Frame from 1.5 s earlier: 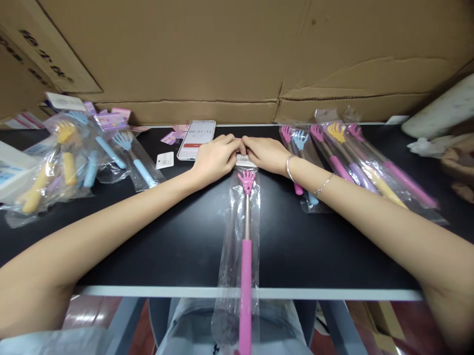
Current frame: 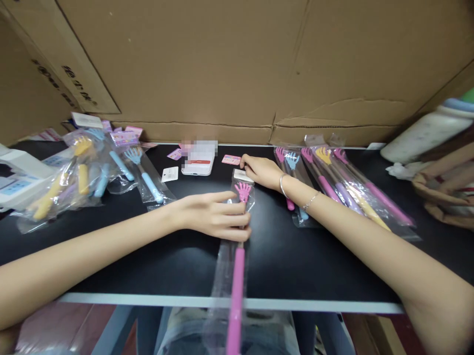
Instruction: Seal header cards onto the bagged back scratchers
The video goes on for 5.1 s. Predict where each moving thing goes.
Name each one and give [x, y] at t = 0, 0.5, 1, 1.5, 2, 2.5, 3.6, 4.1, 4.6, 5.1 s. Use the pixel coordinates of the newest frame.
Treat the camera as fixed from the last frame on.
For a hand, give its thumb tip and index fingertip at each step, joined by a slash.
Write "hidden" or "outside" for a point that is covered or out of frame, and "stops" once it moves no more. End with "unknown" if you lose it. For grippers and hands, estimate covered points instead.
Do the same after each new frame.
pink back scratcher in clear bag: [240, 250] [155, 170] [149, 166] [153, 166] stops
yellow back scratcher in clear bag: [348, 185] [348, 185] [348, 185] [348, 185] [348, 185] [348, 187] [306, 183] [240, 207] [240, 206] [239, 217]
left hand: [245, 228]/[244, 227] [140, 153]/[168, 153] [142, 163]/[152, 159] [233, 183]/[239, 182] [238, 179]/[247, 179] [236, 179]/[247, 179] [235, 178]/[244, 178] [236, 166]/[236, 166] [239, 176]/[247, 164] [238, 177]/[245, 167]
right hand: [246, 167]/[241, 167] [247, 168]/[240, 167] [248, 168]/[239, 168] [246, 168]/[240, 168] [255, 165]/[249, 167] [324, 150]/[333, 153] [297, 128]/[296, 132] [244, 160]/[246, 155] [245, 164]/[242, 152] [251, 156]/[243, 153]

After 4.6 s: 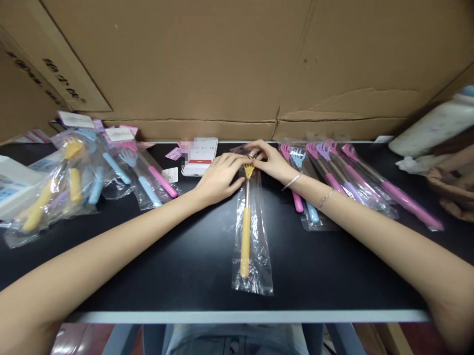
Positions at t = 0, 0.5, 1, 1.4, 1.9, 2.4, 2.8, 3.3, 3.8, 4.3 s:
yellow back scratcher in clear bag: [247, 210] [246, 221] [241, 229] [237, 232] [232, 234] [234, 235] [226, 227] [228, 221] [245, 224] [247, 223]
left hand: [243, 176]/[250, 163] [241, 177]/[249, 165] [243, 177]/[252, 164] [242, 173]/[246, 161] [250, 176]/[250, 158] [256, 183]/[258, 155] [247, 179]/[245, 147] [240, 174]/[241, 146] [245, 179]/[248, 152] [241, 179]/[248, 158]
right hand: [248, 162]/[244, 150] [254, 153]/[246, 151] [253, 149]/[249, 151] [249, 152]/[247, 153] [245, 152]/[247, 149] [245, 151]/[244, 149] [245, 154]/[250, 146] [247, 155]/[247, 149] [251, 156]/[249, 149] [255, 158]/[249, 151]

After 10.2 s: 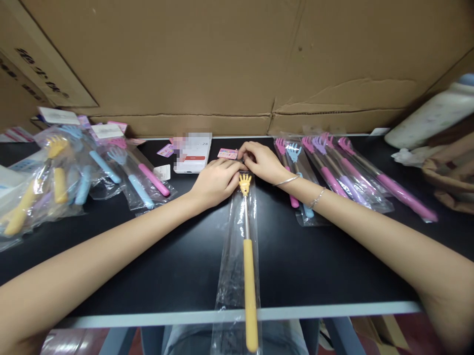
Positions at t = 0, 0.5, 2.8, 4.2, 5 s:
yellow back scratcher in clear bag: [248, 242] [248, 241] [262, 247] [254, 247] [253, 246]
pink and white header card: [166, 151] [166, 151] [136, 141] [243, 149] [242, 151]
left hand: [237, 173]/[244, 171] [238, 172]/[244, 171] [246, 177]/[248, 161] [242, 174]/[245, 167] [242, 173]/[245, 164]
right hand: [246, 157]/[239, 159] [244, 157]/[238, 158] [154, 140]/[156, 147] [251, 152]/[243, 140] [249, 151]/[241, 142]

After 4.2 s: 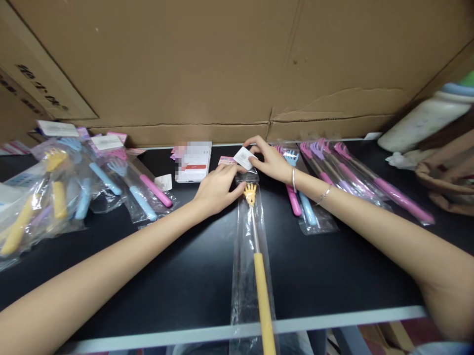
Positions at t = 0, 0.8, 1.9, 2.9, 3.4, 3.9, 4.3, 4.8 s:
pink and white header card: [244, 158] [243, 160] [247, 163] [246, 172] stops
right hand: [251, 160]/[243, 148] [249, 159]/[241, 150] [252, 159]/[241, 156] [246, 167]/[238, 162] [250, 162]/[243, 153] [248, 166]/[241, 165] [246, 161]/[244, 164] [244, 166]/[242, 168]

